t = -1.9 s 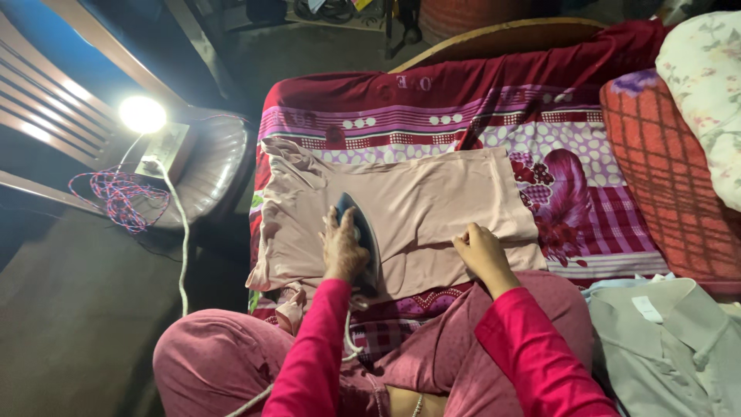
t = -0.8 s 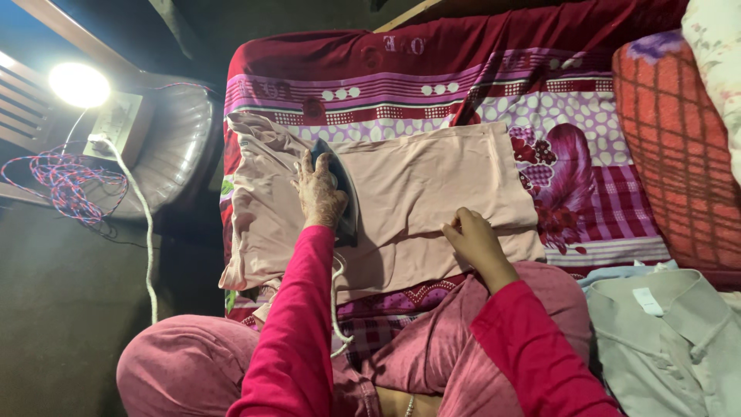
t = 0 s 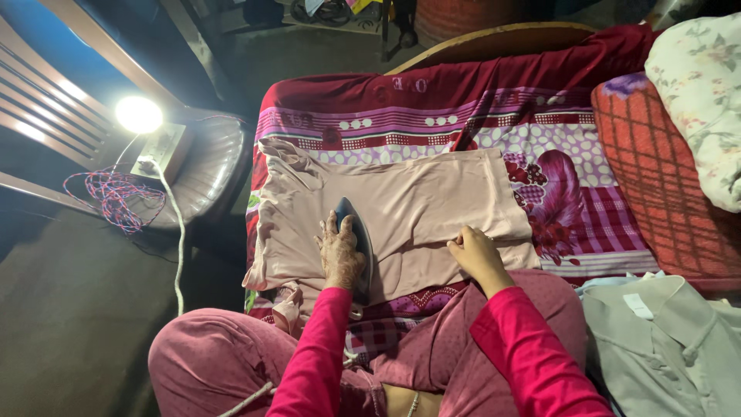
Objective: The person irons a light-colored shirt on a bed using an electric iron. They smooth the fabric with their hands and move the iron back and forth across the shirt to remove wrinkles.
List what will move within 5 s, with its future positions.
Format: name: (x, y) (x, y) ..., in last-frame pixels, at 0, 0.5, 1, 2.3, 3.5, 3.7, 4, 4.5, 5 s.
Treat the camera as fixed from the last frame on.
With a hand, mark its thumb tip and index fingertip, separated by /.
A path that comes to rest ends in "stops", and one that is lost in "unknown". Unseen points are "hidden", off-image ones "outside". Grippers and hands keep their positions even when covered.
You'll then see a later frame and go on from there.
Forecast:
blue and white electric iron: (352, 247) (348, 229) (343, 211) (344, 222) (352, 246) (350, 258) (357, 258) (363, 212) (370, 188)
left hand: (355, 255)/(353, 217) (348, 233)/(344, 198) (345, 217)/(339, 182) (344, 224)/(339, 193) (357, 248)/(342, 219) (338, 262)/(326, 234) (295, 282)/(276, 245) (305, 290)/(287, 251) (309, 291)/(292, 257)
right hand: (449, 243)/(462, 241) (446, 240)/(458, 238) (443, 240)/(455, 240) (445, 241)/(457, 239) (370, 256)/(370, 254) (350, 256)/(355, 247) (359, 247)/(363, 246) (357, 193)/(376, 198) (366, 169)/(384, 169)

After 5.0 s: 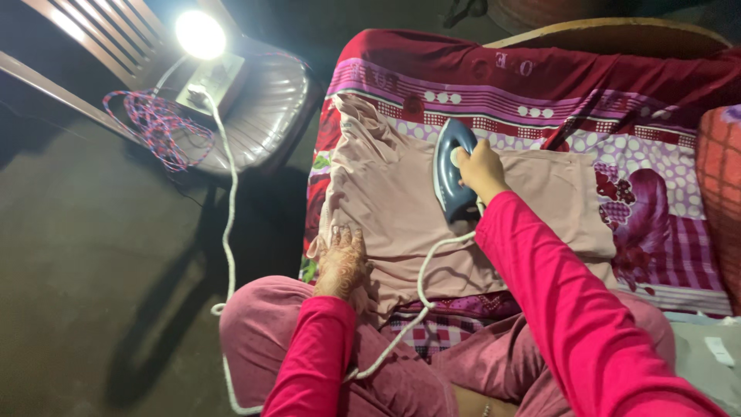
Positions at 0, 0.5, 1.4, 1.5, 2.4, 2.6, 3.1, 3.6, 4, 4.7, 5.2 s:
blue and white electric iron: (456, 170) (472, 230) (488, 182) (489, 182) (492, 237) (498, 220) (527, 179) (532, 214) (524, 235) (548, 188) (547, 208)
right hand: (460, 150)/(476, 153) (478, 216)/(494, 220) (497, 158)/(505, 165) (499, 157)/(507, 166) (506, 220)/(512, 228) (511, 201)/(517, 211) (536, 158)/(540, 171) (542, 197)/(546, 207) (541, 218)/(543, 223) (565, 164)/(565, 175) (562, 189)/(563, 200)

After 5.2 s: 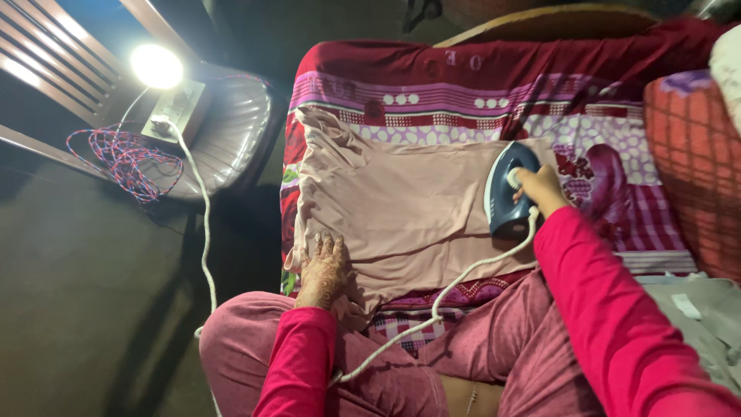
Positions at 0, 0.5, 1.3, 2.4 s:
blue and white electric iron: (511, 191) (494, 229) (427, 285) (427, 285)
left hand: (353, 273)/(339, 235) (348, 269)/(334, 232) (334, 255)/(314, 226) (313, 255)/(291, 238)
right hand: (520, 172)/(523, 182) (497, 210)/(502, 214) (499, 213)/(506, 208) (566, 218)/(574, 219)

